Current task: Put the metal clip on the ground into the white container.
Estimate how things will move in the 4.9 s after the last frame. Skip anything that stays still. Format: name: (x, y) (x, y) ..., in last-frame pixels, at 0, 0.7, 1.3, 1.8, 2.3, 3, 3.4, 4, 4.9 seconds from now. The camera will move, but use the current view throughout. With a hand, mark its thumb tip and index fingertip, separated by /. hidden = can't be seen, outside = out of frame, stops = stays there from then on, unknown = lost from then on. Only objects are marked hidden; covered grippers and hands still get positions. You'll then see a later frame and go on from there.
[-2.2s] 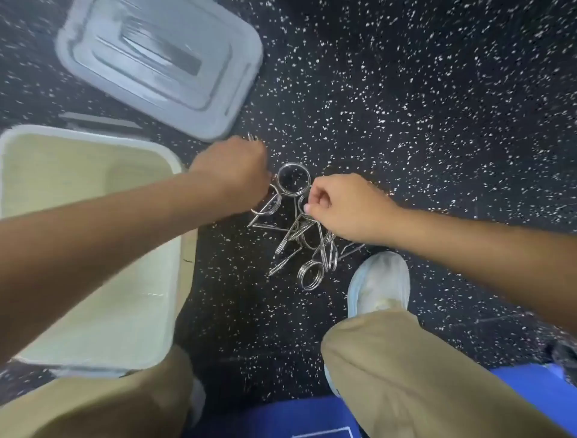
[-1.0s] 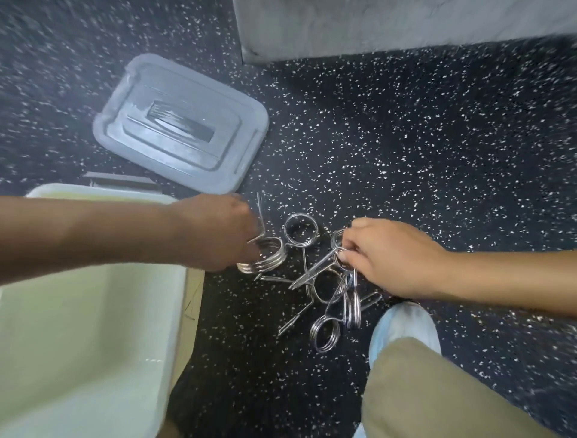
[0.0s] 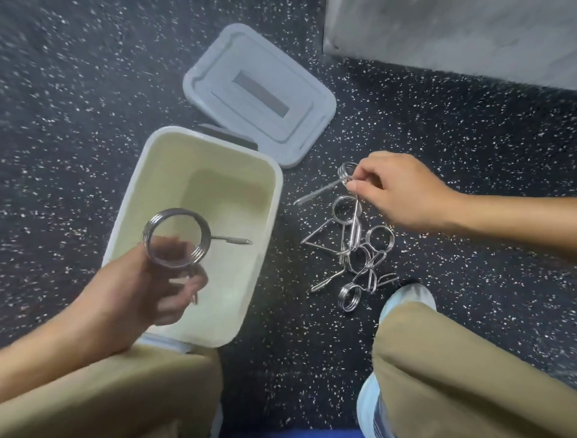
metal spring clip: (180, 239) (193, 250) (187, 255) (182, 257) stops
metal spring clip: (349, 176) (279, 142) (183, 188) (207, 206) (201, 200) stops
metal spring clip: (346, 210) (346, 210) (346, 210) (346, 210) (346, 210) (346, 210) (346, 210) (348, 211) (330, 197)
metal spring clip: (380, 240) (380, 240) (380, 240) (380, 240) (380, 240) (380, 240) (380, 240) (389, 238) (391, 236)
left hand: (189, 234)/(185, 275) (198, 250)/(192, 261) (201, 247)/(207, 252) (189, 253)/(201, 264) (176, 243)/(191, 251) (270, 210)/(269, 230) (345, 239)/(328, 249) (348, 214)/(344, 209) (323, 196)/(323, 200)
right hand: (348, 182)/(358, 193) (269, 155)/(280, 161) (207, 178)/(207, 189) (247, 198)/(240, 211) (210, 197)/(188, 195) (368, 180)/(366, 175) (405, 224)/(403, 225) (371, 237)/(383, 238) (381, 236)/(383, 231)

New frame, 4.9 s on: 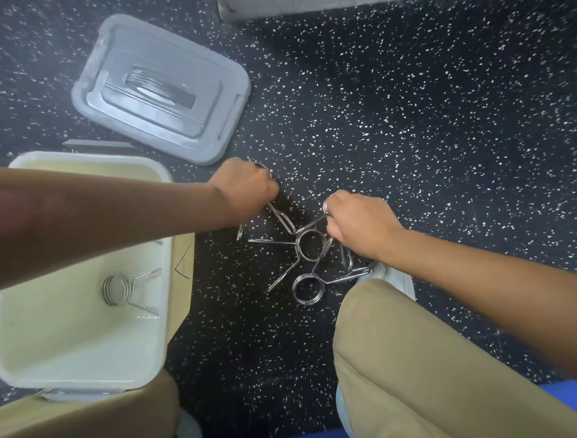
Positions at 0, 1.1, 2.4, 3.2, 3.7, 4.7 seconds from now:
metal spring clip: (265, 183) (47, 262) (126, 278) (104, 287) stops
metal spring clip: (330, 213) (225, 170) (187, 211) (55, 217) (110, 220) (109, 217)
left hand: (250, 185)/(255, 189) (38, 222)/outside (125, 273)/(133, 265) (90, 317)/(67, 327) (90, 306)/(85, 311) (102, 287)/(86, 292)
right hand: (329, 213)/(333, 207) (227, 150)/(229, 177) (186, 210)/(200, 247) (60, 213)/(74, 247) (114, 222)/(126, 233) (77, 199)/(114, 220)

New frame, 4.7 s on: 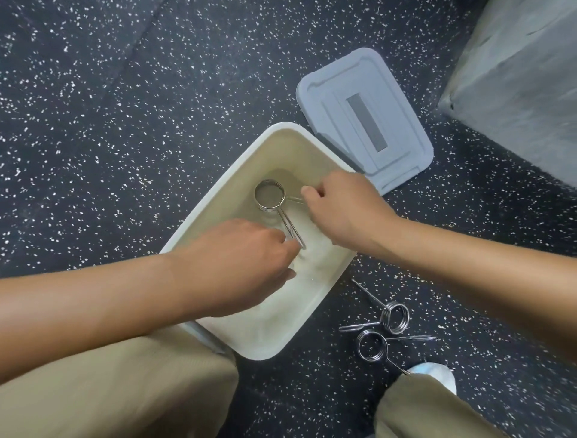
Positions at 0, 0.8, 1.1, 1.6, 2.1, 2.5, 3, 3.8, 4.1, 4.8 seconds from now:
metal spring clip: (394, 319) (394, 319) (394, 319) (402, 320) (392, 308) (401, 283) (438, 292) (266, 251) (248, 253) (247, 253)
metal spring clip: (372, 346) (372, 346) (372, 346) (373, 349) (391, 340) (421, 322) (436, 298) (422, 270) (426, 229) (280, 194)
left hand: (300, 269)/(277, 260) (404, 315)/(397, 293) (405, 326)/(410, 321) (392, 318)/(402, 321) (385, 305)/(384, 306) (391, 285)/(391, 283) (411, 279)/(402, 270) (255, 247)/(242, 254) (240, 252)/(233, 255) (261, 246)/(231, 255)
right hand: (310, 184)/(322, 216) (432, 327)/(440, 358) (407, 343)/(408, 351) (393, 372)/(388, 331) (406, 374)/(409, 361) (430, 337)/(439, 344) (442, 310)/(444, 312) (432, 280)/(426, 271) (448, 232)/(436, 233) (310, 193)/(319, 204)

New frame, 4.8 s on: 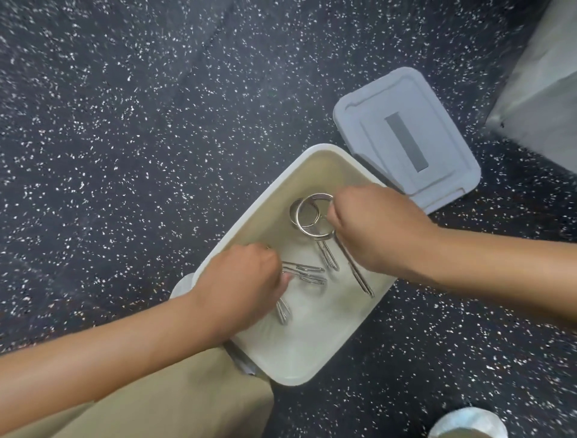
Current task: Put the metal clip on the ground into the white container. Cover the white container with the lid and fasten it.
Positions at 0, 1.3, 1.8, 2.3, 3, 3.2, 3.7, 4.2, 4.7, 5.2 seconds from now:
metal spring clip: (317, 216) (303, 208) (303, 208) (303, 208) (303, 208) (303, 208) hidden hidden hidden hidden
gray plastic lid with handle: (407, 141) (407, 141) (404, 138) (426, 135) (451, 205) (401, 238) (335, 250) (313, 255) stops
left hand: (295, 266)/(265, 272) (308, 250)/(271, 264) (310, 250)/(276, 263) (320, 246)/(283, 258) (329, 225)/(291, 245) (321, 207)/(286, 234) (292, 198)/(254, 202) (274, 214)/(245, 208) (271, 366)/(302, 283) (262, 361)/(298, 288)
right hand: (347, 215)/(357, 227) (403, 114)/(402, 131) (407, 143)/(431, 133) (422, 135)/(455, 123) (454, 209)/(478, 241) (409, 240)/(417, 252) (331, 279)/(334, 290) (314, 275)/(313, 293) (391, 175)/(376, 164) (380, 173)/(370, 187)

